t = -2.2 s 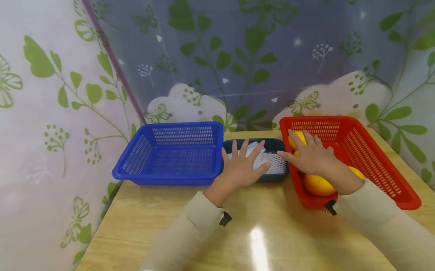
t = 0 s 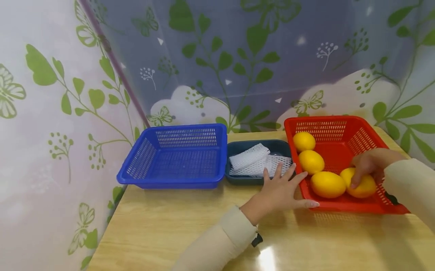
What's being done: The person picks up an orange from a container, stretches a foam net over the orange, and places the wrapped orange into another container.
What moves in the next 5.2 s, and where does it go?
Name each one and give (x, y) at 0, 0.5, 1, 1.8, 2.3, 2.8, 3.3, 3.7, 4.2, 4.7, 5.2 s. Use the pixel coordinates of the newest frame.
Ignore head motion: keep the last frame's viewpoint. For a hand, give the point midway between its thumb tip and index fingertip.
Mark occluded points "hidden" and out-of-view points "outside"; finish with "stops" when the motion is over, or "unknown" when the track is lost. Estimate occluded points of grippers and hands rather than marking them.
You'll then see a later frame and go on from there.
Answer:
yellow-orange oval fruit: (358, 183) (352, 170) (346, 156) (303, 154) (272, 175) (259, 186) (257, 188) (257, 194) (257, 200) stops

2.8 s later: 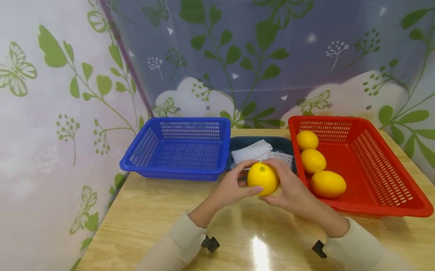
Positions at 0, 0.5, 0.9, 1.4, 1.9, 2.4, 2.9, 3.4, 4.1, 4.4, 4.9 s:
yellow-orange oval fruit: (262, 179) (260, 181) (258, 187) (258, 194) (257, 196) (256, 197) (255, 198) stops
left hand: (259, 172) (255, 174) (253, 179) (253, 187) (253, 190) (253, 190) (252, 191) stops
right hand: (260, 178) (263, 173) (258, 180) (256, 188) (256, 191) (255, 191) (256, 189) (258, 160) (256, 141) (255, 147) (257, 152)

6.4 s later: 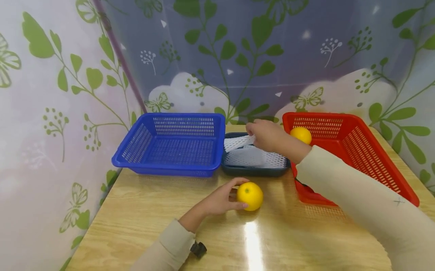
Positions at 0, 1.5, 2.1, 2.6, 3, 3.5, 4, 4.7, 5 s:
white foam net sleeve: (240, 142) (247, 174) (243, 185) (246, 202) (243, 206) (254, 189) (252, 188) stops
left hand: (247, 189) (227, 167) (225, 167) (235, 170) (237, 175) (238, 172) (237, 181) (234, 186) (235, 190)
right hand: (252, 139) (257, 173) (254, 165) (241, 167) (246, 179) (255, 180) (258, 177) (260, 182) (261, 184)

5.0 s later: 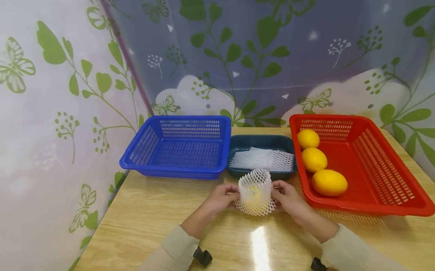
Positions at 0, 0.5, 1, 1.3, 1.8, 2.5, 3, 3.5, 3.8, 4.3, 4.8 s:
yellow-orange oval fruit: (256, 199) (256, 200) (256, 200) (254, 195) (256, 185) (259, 177) stops
white foam net sleeve: (256, 193) (256, 197) (256, 197) (254, 192) (256, 181) (259, 174) stops
left hand: (240, 192) (242, 192) (242, 191) (240, 185) (243, 175) (243, 167) (242, 167) (239, 168) (239, 168) (238, 165) (240, 169)
right hand: (267, 187) (267, 189) (266, 186) (263, 182) (262, 172) (264, 169) (265, 166) (265, 163) (264, 165) (262, 168) (266, 164)

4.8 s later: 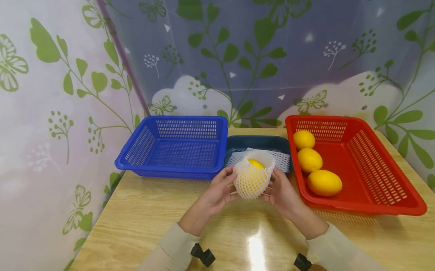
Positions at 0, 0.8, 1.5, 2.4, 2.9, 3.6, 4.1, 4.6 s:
yellow-orange oval fruit: (252, 178) (252, 179) (253, 178) (257, 180) (255, 179) (248, 181) (245, 181) (248, 187)
white foam net sleeve: (254, 175) (253, 177) (254, 176) (258, 180) (255, 180) (248, 180) (244, 181) (248, 186)
right hand: (262, 164) (261, 168) (262, 165) (264, 167) (263, 171) (257, 173) (259, 169) (254, 175)

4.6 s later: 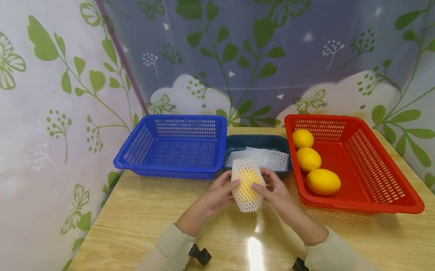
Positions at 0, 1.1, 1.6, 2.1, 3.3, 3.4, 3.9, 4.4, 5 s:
yellow-orange oval fruit: (247, 186) (252, 194) (252, 192) (251, 193) (232, 172) (225, 165) (186, 137) (163, 131) (154, 140)
white foam net sleeve: (247, 185) (252, 194) (252, 192) (251, 192) (231, 170) (224, 163) (184, 134) (161, 130) (156, 140)
left hand: (238, 174) (246, 179) (247, 179) (243, 178) (227, 160) (220, 155) (184, 129) (163, 125) (158, 135)
right hand: (253, 174) (256, 182) (257, 179) (255, 179) (254, 162) (250, 160) (231, 152) (217, 147) (211, 153)

